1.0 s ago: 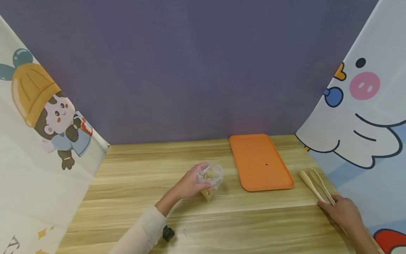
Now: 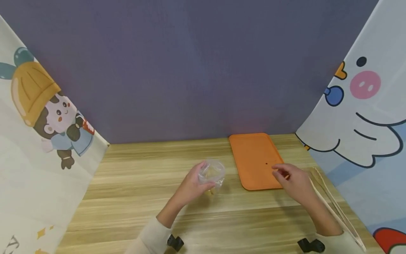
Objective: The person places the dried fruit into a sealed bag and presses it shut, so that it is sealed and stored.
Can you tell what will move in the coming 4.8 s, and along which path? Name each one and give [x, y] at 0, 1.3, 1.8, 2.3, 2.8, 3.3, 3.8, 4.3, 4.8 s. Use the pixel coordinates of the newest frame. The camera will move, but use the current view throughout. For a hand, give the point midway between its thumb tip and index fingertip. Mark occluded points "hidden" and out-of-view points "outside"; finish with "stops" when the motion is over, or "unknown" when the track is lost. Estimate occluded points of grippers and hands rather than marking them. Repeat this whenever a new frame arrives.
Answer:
clear zip bag of dried fruit: [212, 176] [216, 183] [219, 182] [216, 178] [219, 177] stops
left hand: [212, 174] [218, 180] [215, 182] [208, 185] [204, 186] [203, 188] [202, 189] [200, 191] [202, 196]
right hand: [275, 172] [223, 188] [227, 180] [229, 178] [235, 178] [242, 170] [246, 165] stops

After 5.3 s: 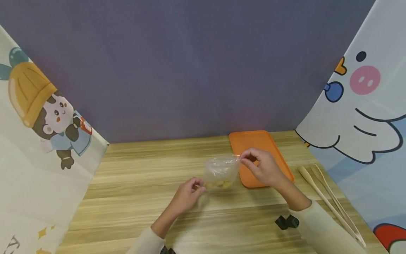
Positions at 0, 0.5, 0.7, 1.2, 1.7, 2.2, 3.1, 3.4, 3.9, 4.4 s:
left hand: [206, 188] [206, 173] [207, 170] [209, 168] [209, 165] [209, 163] [204, 159] [202, 159] [201, 162] [208, 164]
right hand: [243, 161] [240, 163] [240, 163] [239, 165] [241, 161] [234, 187] [231, 191] [235, 192] [238, 193] [235, 190]

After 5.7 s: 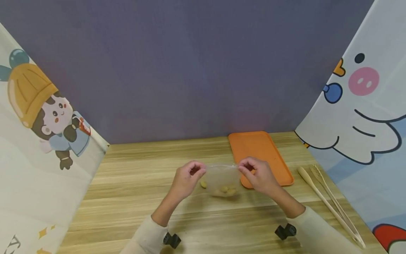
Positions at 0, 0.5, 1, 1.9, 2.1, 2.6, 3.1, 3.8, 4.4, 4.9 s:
left hand: [207, 171] [207, 170] [210, 171] [213, 174] [215, 174] [215, 174] [219, 176] [220, 176] [216, 175] [211, 174]
right hand: [241, 170] [241, 170] [239, 170] [236, 172] [234, 172] [232, 176] [230, 175] [224, 177] [227, 177] [224, 175]

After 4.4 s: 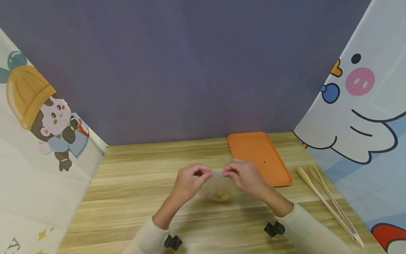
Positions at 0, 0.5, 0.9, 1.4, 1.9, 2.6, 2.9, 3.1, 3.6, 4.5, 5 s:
clear zip bag of dried fruit: [219, 186] [215, 185] [217, 188] [215, 188] [211, 188] [211, 188] [211, 190] [215, 199] [216, 216] [216, 223] [217, 226]
left hand: [214, 175] [209, 175] [214, 177] [210, 178] [203, 176] [199, 178] [199, 183] [200, 190] [201, 200] [203, 201] [204, 203]
right hand: [225, 177] [222, 175] [214, 177] [217, 178] [227, 177] [235, 179] [237, 181] [239, 187] [235, 195] [226, 196] [226, 200]

